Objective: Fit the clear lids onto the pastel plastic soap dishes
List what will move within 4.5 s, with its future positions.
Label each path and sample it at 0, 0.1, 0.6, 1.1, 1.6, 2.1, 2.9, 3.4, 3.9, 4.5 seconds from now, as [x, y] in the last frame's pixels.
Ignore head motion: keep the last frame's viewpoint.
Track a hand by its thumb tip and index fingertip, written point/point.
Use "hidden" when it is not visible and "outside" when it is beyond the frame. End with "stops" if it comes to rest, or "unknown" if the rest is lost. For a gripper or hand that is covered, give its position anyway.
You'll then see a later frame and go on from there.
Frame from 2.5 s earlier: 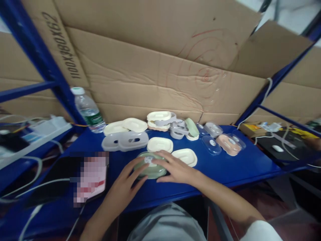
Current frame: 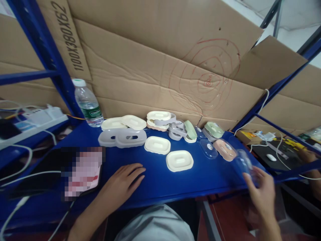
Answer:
clear plastic lid: [244, 164] [211, 159] [149, 170] [143, 160] [138, 157] [138, 157] [138, 157] [138, 157] [138, 156] [167, 161]
cream soap dish base: [180, 161] [180, 161] [180, 161] [181, 166] [172, 168] [171, 177] [169, 179] [164, 177] [165, 176] hidden
grey slotted soap dish: [131, 138] [131, 138] [131, 138] [131, 138] [134, 138] [170, 164] [169, 168] [163, 166] [165, 166] [167, 167]
left hand: [143, 178]/[146, 171] [142, 178]/[146, 170] [142, 184]/[148, 170] [138, 170]/[139, 158] [125, 146]/[130, 141] [162, 175]/[165, 171] [154, 180]/[163, 174] [151, 178]/[156, 170] [134, 168]/[136, 157] [161, 176]/[166, 167]
right hand: [246, 173]/[254, 167] [217, 174]/[220, 163] [160, 183]/[152, 169] [181, 177]/[176, 164] [176, 181]/[172, 164] [179, 182]/[176, 164] [180, 181]/[174, 169] [174, 178]/[169, 166] [174, 179]/[171, 167] [176, 178]/[176, 159]

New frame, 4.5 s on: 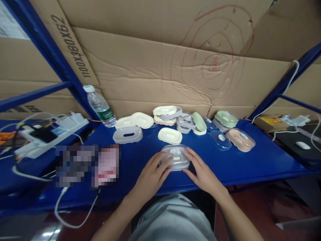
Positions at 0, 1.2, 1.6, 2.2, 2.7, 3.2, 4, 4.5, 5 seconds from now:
clear plastic lid: [175, 155] [167, 156] [166, 156] [165, 153] [159, 151] [216, 130] [209, 122] stops
grey slotted soap dish: [175, 160] [167, 160] [166, 160] [165, 157] [160, 155] [216, 132] [209, 124] stops
clear plastic lid: [210, 124] [210, 125] [212, 135] [188, 140] [183, 140] stops
cream soap dish base: [165, 110] [165, 110] [165, 110] [165, 110] [165, 110] [161, 124] [156, 146] [158, 154] [153, 153]
green slotted soap dish: [199, 121] [199, 121] [199, 121] [199, 121] [199, 121] [199, 121] [199, 121] [207, 121] [191, 150]
left hand: [170, 169]/[174, 160] [161, 169]/[164, 161] [160, 168]/[163, 159] [157, 165]/[159, 155] [152, 162]/[152, 151] [155, 164]/[156, 152] [158, 167]/[162, 159] [160, 167]/[158, 170] [153, 165]/[156, 157]
right hand: [185, 170]/[184, 153] [207, 128]/[211, 123] [208, 138]/[210, 130] [192, 149]/[189, 143] [170, 167]/[162, 147] [216, 135]/[222, 128] [208, 127]/[210, 123] [216, 130]/[215, 127] [208, 147]/[203, 147]

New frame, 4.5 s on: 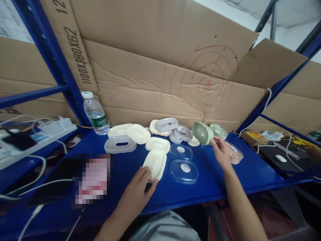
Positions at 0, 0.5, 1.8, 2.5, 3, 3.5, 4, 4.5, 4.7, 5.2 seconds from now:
clear plastic lid: [184, 171] [184, 171] [184, 171] [184, 171] [188, 163] [162, 174] [165, 174] [210, 126] [206, 129] [205, 128]
cream soap dish base: [154, 165] [148, 163] [159, 184] [157, 183] hidden hidden hidden hidden hidden hidden
green slotted soap dish: [203, 133] [187, 161] [161, 168] [159, 171] [162, 175] [162, 178] [165, 178] [210, 128] [205, 132] [205, 131]
left hand: [155, 179]/[153, 182] [148, 177]/[152, 167] [151, 184]/[154, 164] [153, 187]/[156, 181] [154, 190]/[158, 176] [155, 191]/[157, 170] [154, 188]/[157, 166] [154, 188]/[160, 176] stops
right hand: [210, 141]/[209, 139] [204, 158]/[199, 157] [172, 155]/[166, 153] [166, 183]/[158, 177] [193, 172]/[190, 158] [167, 190]/[163, 171] [173, 192]/[170, 169] [211, 133]/[217, 126] [206, 134]/[212, 128] [205, 131]/[211, 127]

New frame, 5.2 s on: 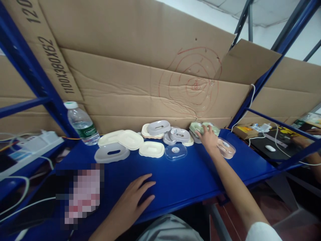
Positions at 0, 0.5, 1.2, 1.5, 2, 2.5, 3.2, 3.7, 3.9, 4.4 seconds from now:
clear plastic lid: [176, 152] [176, 152] [176, 152] [176, 152] [176, 152] [176, 152] [172, 152] [153, 172] stops
cream soap dish base: [151, 149] [151, 149] [151, 160] [152, 169] [154, 177] hidden hidden hidden hidden hidden
clear plastic lid: [177, 133] [176, 134] [168, 142] [148, 153] stops
grey slotted soap dish: [181, 136] [181, 136] [181, 136] [181, 136] [170, 143] [152, 173] [156, 172] [153, 177] stops
left hand: [151, 194]/[156, 183] [150, 195]/[155, 184] [152, 173]/[159, 164] [147, 182]/[154, 170] [146, 189]/[151, 174] [147, 188]/[151, 178] [145, 187]/[148, 171] [146, 186]/[146, 168] [147, 187]/[146, 170] [146, 188]/[144, 171]
right hand: [198, 130]/[203, 125] [177, 143]/[174, 134] [174, 148]/[170, 140] [172, 148]/[168, 138] [176, 149]/[170, 144] [157, 188]/[150, 180] [174, 160]/[168, 150] [162, 183]/[153, 170] [164, 186]/[152, 172] [162, 186]/[151, 173]

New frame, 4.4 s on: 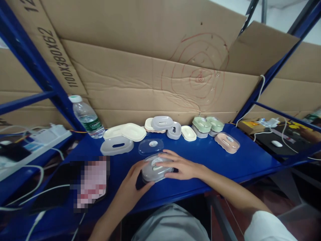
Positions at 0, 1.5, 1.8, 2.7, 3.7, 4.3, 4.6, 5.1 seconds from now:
clear plastic lid: [157, 165] [161, 167] [162, 166] [162, 167] [231, 136] stops
grey slotted soap dish: [157, 169] [161, 171] [162, 170] [162, 171] [231, 139] stops
cream soap dish base: [189, 133] [189, 133] [189, 133] [189, 133] [189, 133] [189, 133] [188, 136] [168, 166]
left hand: [150, 178]/[148, 162] [154, 182]/[155, 163] [154, 180]/[156, 162] [153, 181]/[157, 163] [154, 182]/[158, 167] [154, 181]/[157, 167] [151, 176]/[153, 159] [154, 180]/[161, 167]
right hand: [166, 177]/[155, 164] [170, 182]/[163, 163] [170, 182]/[165, 161] [173, 181]/[165, 163] [233, 142]/[238, 134] [212, 141]/[212, 135] [186, 142]/[184, 139] [174, 143]/[169, 138]

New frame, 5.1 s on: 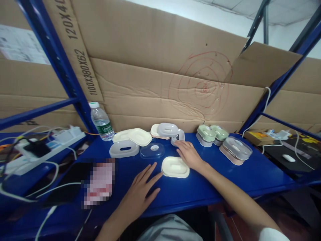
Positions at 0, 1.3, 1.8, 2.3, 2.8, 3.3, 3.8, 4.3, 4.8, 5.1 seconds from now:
clear plastic lid: [152, 151] [152, 151] [152, 151] [155, 157] [176, 167] [175, 167] [215, 157] [215, 152] stops
grey slotted soap dish: [178, 138] [171, 165] [172, 169] [174, 169] [175, 171] [175, 171] [215, 159] [215, 154] stops
grey slotted soap dish: [168, 130] [168, 130] [168, 130] [168, 130] [168, 130] [168, 130] [168, 130] [168, 130] [187, 153] [185, 162]
left hand: [156, 187]/[164, 174] [156, 185]/[161, 170] [165, 180]/[167, 176] [150, 168]/[154, 157] [167, 178]/[172, 173] [167, 180]/[173, 174] [166, 183]/[171, 178] [166, 184]/[171, 179] [163, 179]/[168, 167] [166, 182]/[170, 167]
right hand: [178, 150]/[173, 144] [177, 178]/[170, 170] [177, 182]/[170, 177] [179, 182]/[176, 166] [180, 182]/[179, 162] [181, 181]/[179, 163] [216, 165]/[221, 155] [189, 157]/[187, 144] [188, 164]/[186, 155] [190, 175]/[186, 166]

